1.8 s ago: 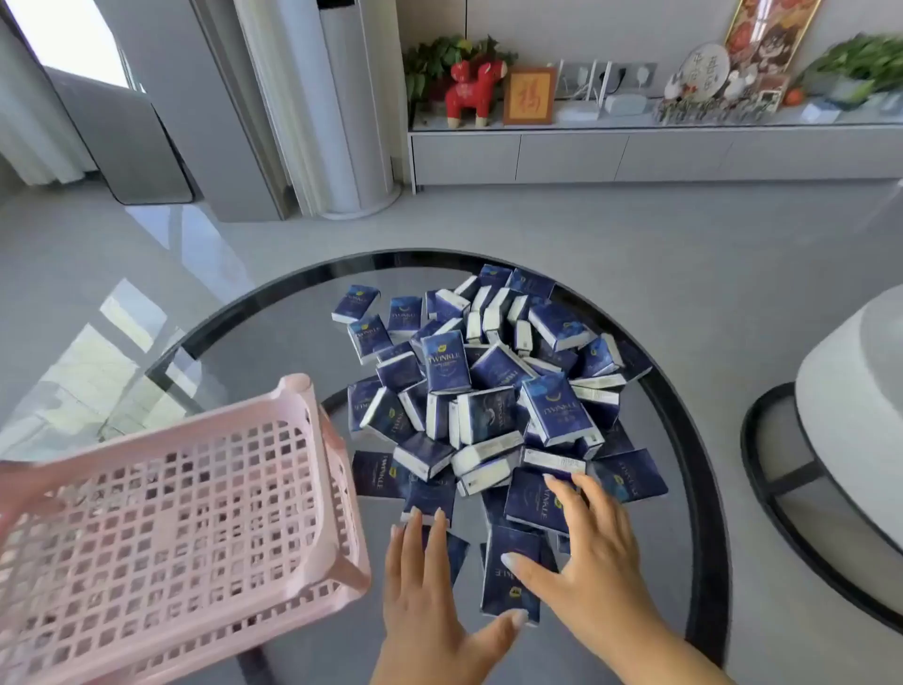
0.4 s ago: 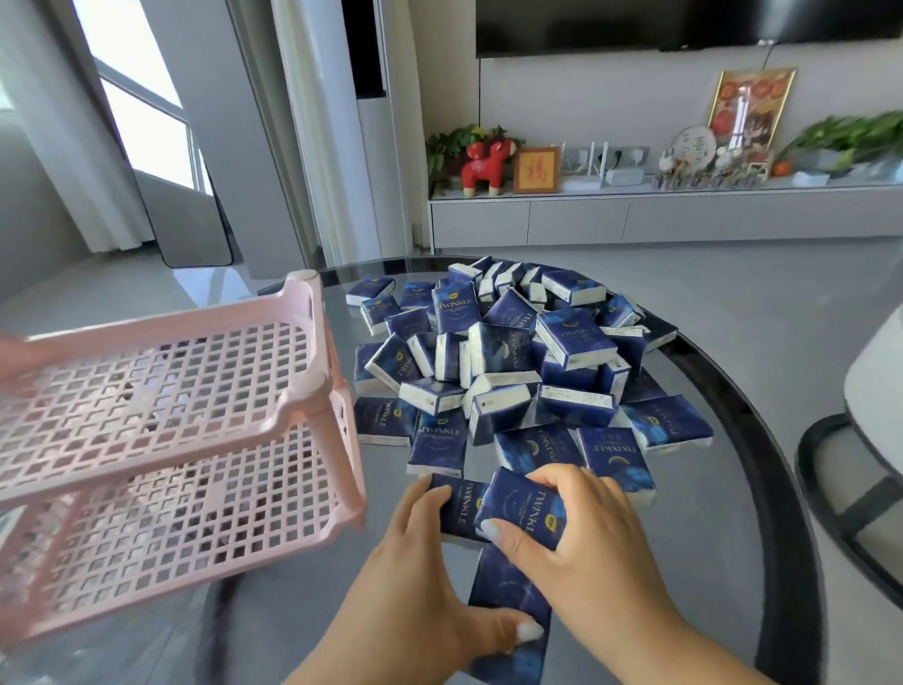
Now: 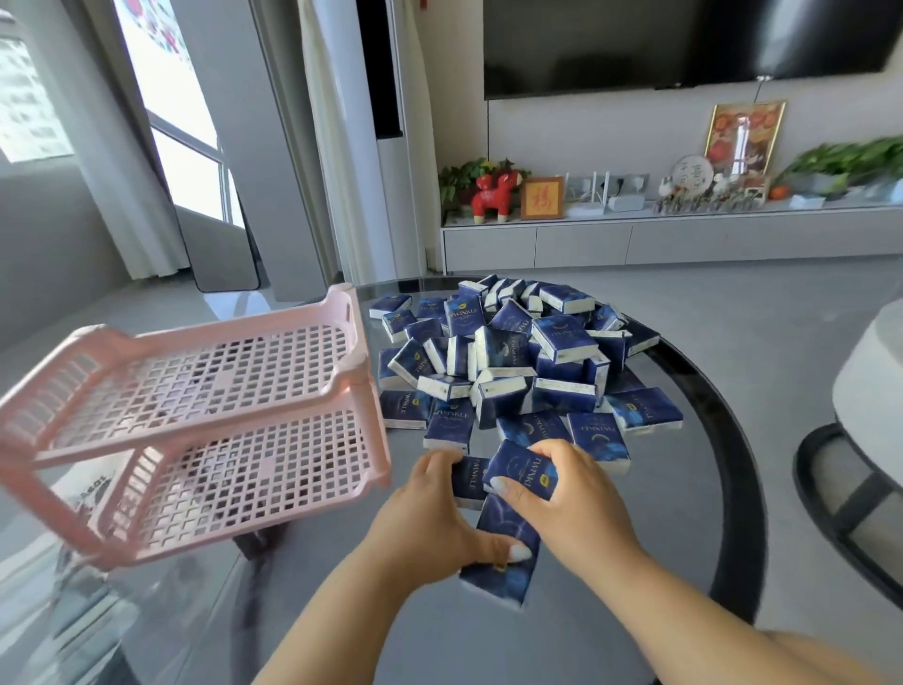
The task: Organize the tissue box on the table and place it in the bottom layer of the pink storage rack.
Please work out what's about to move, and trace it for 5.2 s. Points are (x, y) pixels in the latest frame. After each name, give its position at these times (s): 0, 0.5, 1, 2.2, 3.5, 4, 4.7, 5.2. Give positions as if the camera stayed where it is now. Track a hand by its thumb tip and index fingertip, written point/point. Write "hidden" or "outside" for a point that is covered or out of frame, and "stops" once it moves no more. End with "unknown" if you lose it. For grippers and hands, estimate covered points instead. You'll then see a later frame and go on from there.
dark blue tissue pack: (519, 472) (516, 475) (509, 534) (419, 601) (318, 411) (320, 387) hidden hidden
dark blue tissue pack: (471, 479) (462, 506) (466, 502) (399, 563) (310, 401) hidden hidden hidden
dark blue tissue pack: (501, 554) (501, 554) (501, 554) (454, 580) (331, 439) (323, 419) (312, 428) (290, 459)
dark blue tissue pack: hidden hidden hidden (534, 436) (534, 436) (534, 436) (534, 436) (508, 434)
dark blue tissue pack: hidden hidden hidden (544, 499) (544, 499) (544, 499) (544, 499) (520, 531)
left hand: (528, 547)/(468, 445) (507, 540)/(448, 531) (477, 514)/(501, 532) (415, 609)/(404, 550) (336, 464)/(314, 417) (329, 440)/(320, 392) (315, 439)/(272, 392) (321, 478)/(267, 442)
right hand: (494, 476)/(528, 439) (495, 489)/(524, 437) (526, 497)/(522, 519) (447, 623)/(467, 506) (342, 499)/(385, 459) (339, 502)/(375, 458) (345, 497)/(380, 451) (484, 443)/(512, 414)

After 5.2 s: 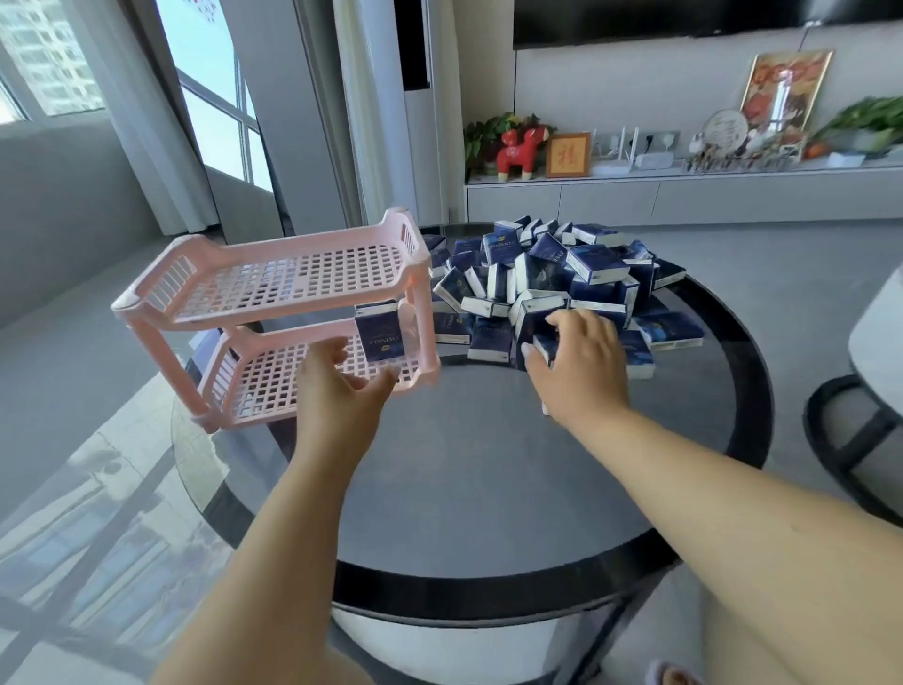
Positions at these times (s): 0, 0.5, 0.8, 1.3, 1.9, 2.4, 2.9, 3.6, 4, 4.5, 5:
dark blue tissue pack: (545, 347) (517, 371) (468, 415) (457, 421) (475, 433) (464, 404) (407, 385) (379, 326) (378, 320) stops
dark blue tissue pack: (559, 413) (535, 436) (519, 451) (531, 433) (513, 460) (488, 429) (432, 410) (386, 357) stops
dark blue tissue pack: hidden hidden hidden (508, 393) (508, 393) (508, 393) (508, 393) (508, 393) (508, 393) (508, 393) (489, 411)
left hand: (393, 363)/(345, 335) (454, 415)/(436, 396) (460, 416)/(437, 392) (463, 426)/(429, 395) (457, 414)/(469, 418) (486, 452)/(460, 415) (432, 431)/(412, 406) (391, 374)/(359, 344) (384, 369)/(355, 339) (381, 367)/(342, 330) (441, 417)/(437, 392)
right hand: (529, 342)/(554, 321) (515, 393)/(530, 356) (489, 462)/(483, 405) (503, 441)/(544, 377) (506, 423)/(533, 424) (509, 426)/(512, 397) (497, 443)/(489, 386) (485, 437)/(489, 410) (486, 434)/(490, 414) (485, 438)/(475, 397) (511, 446)/(487, 413)

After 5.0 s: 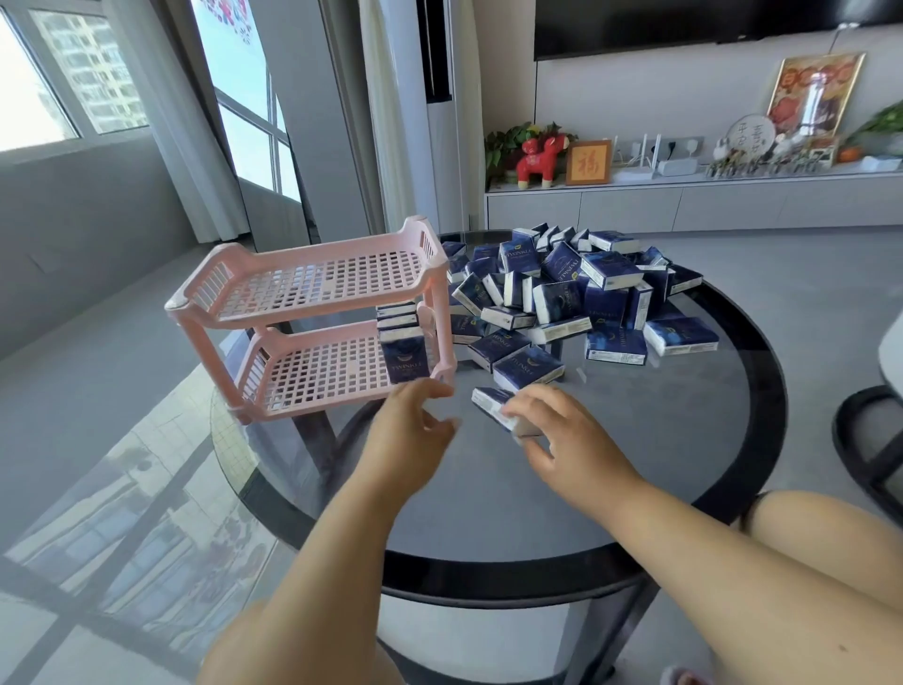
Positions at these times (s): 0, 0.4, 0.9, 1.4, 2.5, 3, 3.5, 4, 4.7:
dark blue tissue pack: (502, 410) (483, 417) (427, 408) (429, 391) (404, 350) (403, 340) (407, 330) stops
dark blue tissue pack: (528, 369) (528, 369) (518, 367) (448, 419) (405, 382) (405, 371) (406, 363) stops
left hand: (457, 413)/(453, 390) (477, 425)/(466, 416) (422, 405)/(419, 409) (427, 401)/(428, 386) (403, 394)/(384, 356) (404, 381)/(387, 349) (405, 369)/(387, 340) (400, 358)/(384, 335) (402, 370)/(387, 326)
right hand: (523, 442)/(500, 410) (529, 388)/(543, 365) (506, 367)/(542, 354) (455, 421)/(456, 373) (419, 395)/(412, 334) (414, 380)/(415, 336) (431, 398)/(438, 361) (427, 398)/(433, 371) (426, 397)/(432, 373)

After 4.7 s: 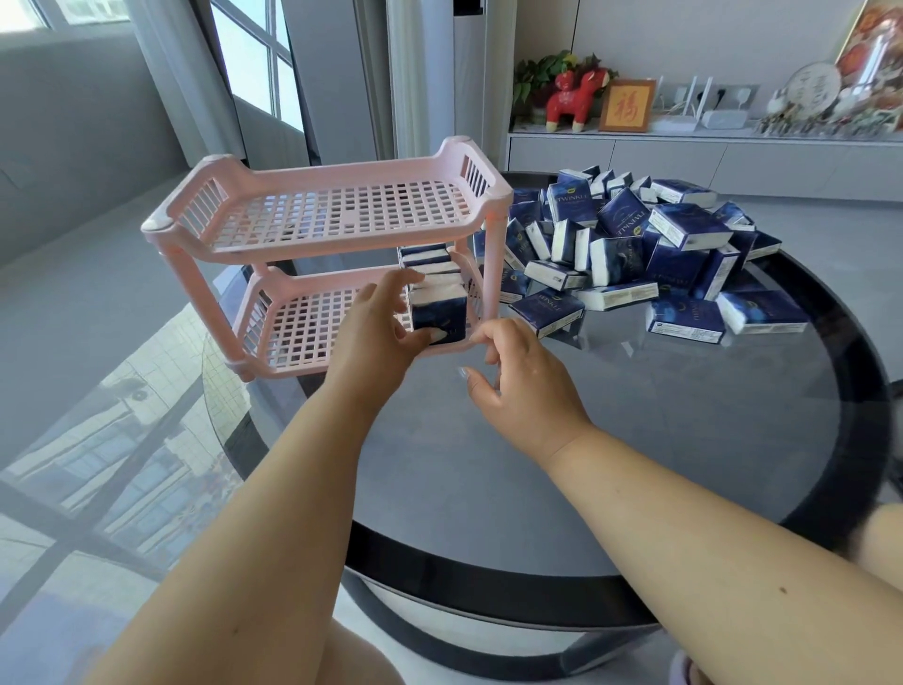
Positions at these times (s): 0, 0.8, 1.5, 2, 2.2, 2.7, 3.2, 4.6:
dark blue tissue pack: hidden hidden hidden hidden hidden (563, 386) (553, 412) (513, 400)
dark blue tissue pack: (689, 226) (689, 226) (678, 230) (645, 288) (655, 318) (637, 352) (627, 414) (533, 434)
left hand: (435, 330)/(419, 275) (561, 326)/(539, 317) (608, 223)/(573, 212) (624, 259)/(610, 258) (633, 291)/(613, 279) (574, 355)/(569, 323) (540, 428)/(520, 418) (531, 449)/(514, 407)
right hand: (466, 366)/(473, 337) (601, 279)/(609, 285) (701, 192)/(690, 221) (656, 271)/(655, 283) (669, 306)/(658, 295) (665, 365)/(664, 344) (643, 405)/(640, 401) (653, 410)/(641, 401)

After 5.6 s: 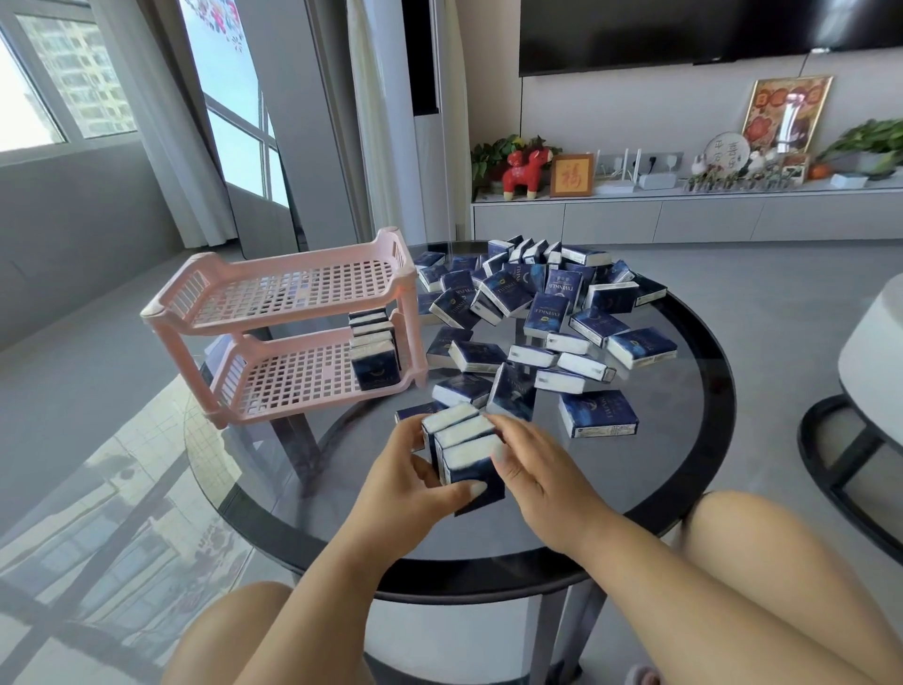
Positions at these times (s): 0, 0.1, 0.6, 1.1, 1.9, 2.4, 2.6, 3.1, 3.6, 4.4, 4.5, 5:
dark blue tissue pack: (449, 421) (449, 421) (382, 408) (282, 341) hidden hidden hidden hidden hidden hidden hidden hidden
dark blue tissue pack: (463, 435) (461, 435) (391, 424) (291, 352) (330, 317) hidden hidden hidden hidden hidden hidden hidden
dark blue tissue pack: (476, 469) (474, 469) (397, 461) (290, 386) (321, 343) (323, 341) (322, 341) (315, 334) stops
dark blue tissue pack: (418, 414) (418, 414) (418, 414) (418, 414) (418, 414) (418, 414) (418, 414) (418, 414) (425, 418) (387, 449) (373, 435) (351, 427)
dark blue tissue pack: (463, 391) (463, 391) (463, 391) (463, 391) (463, 391) (463, 391) (463, 391) (463, 391) (454, 389) (429, 421) (438, 415) (427, 435)
left hand: (480, 487)/(452, 422) (477, 485)/(450, 426) (418, 474)/(388, 419) (320, 397)/(288, 355) (343, 349)/(328, 323) (339, 350)/(325, 327) (329, 351)/(297, 317) (358, 371)/(357, 381) (430, 427)/(419, 389) (414, 457)/(370, 448) (398, 441)/(354, 437) (344, 426)/(342, 431)
right hand: (493, 440)/(474, 408) (485, 438)/(457, 411) (469, 428)/(429, 436) (396, 441)/(406, 457) (381, 445)/(401, 462) (380, 447)/(399, 461) (380, 447)/(402, 460) (407, 430)/(427, 444) (430, 417)/(456, 375) (406, 419)/(446, 415) (423, 409)/(455, 407) (397, 451)/(435, 395)

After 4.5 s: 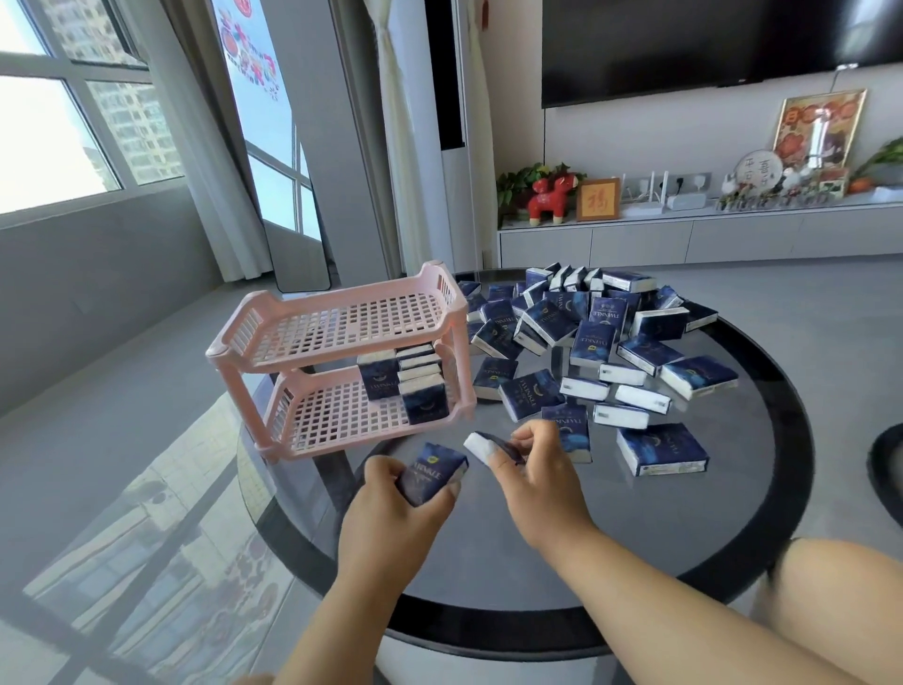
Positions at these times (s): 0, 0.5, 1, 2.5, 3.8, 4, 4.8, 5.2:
dark blue tissue pack: (430, 473) (404, 463) (431, 448) (378, 369) stops
dark blue tissue pack: (492, 451) (482, 471) (455, 482) (381, 396) stops
dark blue tissue pack: (567, 431) (567, 431) (567, 431) (567, 431) (569, 423) (566, 426) (452, 471) (430, 450)
left hand: (456, 480)/(410, 474) (397, 462)/(394, 467) (460, 475)/(440, 466) (381, 407)/(364, 383) (410, 430)/(388, 412) (433, 463)/(416, 446) (451, 474)/(449, 456) (427, 447)/(419, 444)
right hand: (480, 445)/(512, 443) (453, 489)/(489, 429) (444, 516)/(462, 422) (447, 487)/(454, 469) (515, 457)/(534, 435) (516, 451)/(530, 442) (489, 449)/(495, 417) (499, 414)/(541, 382)

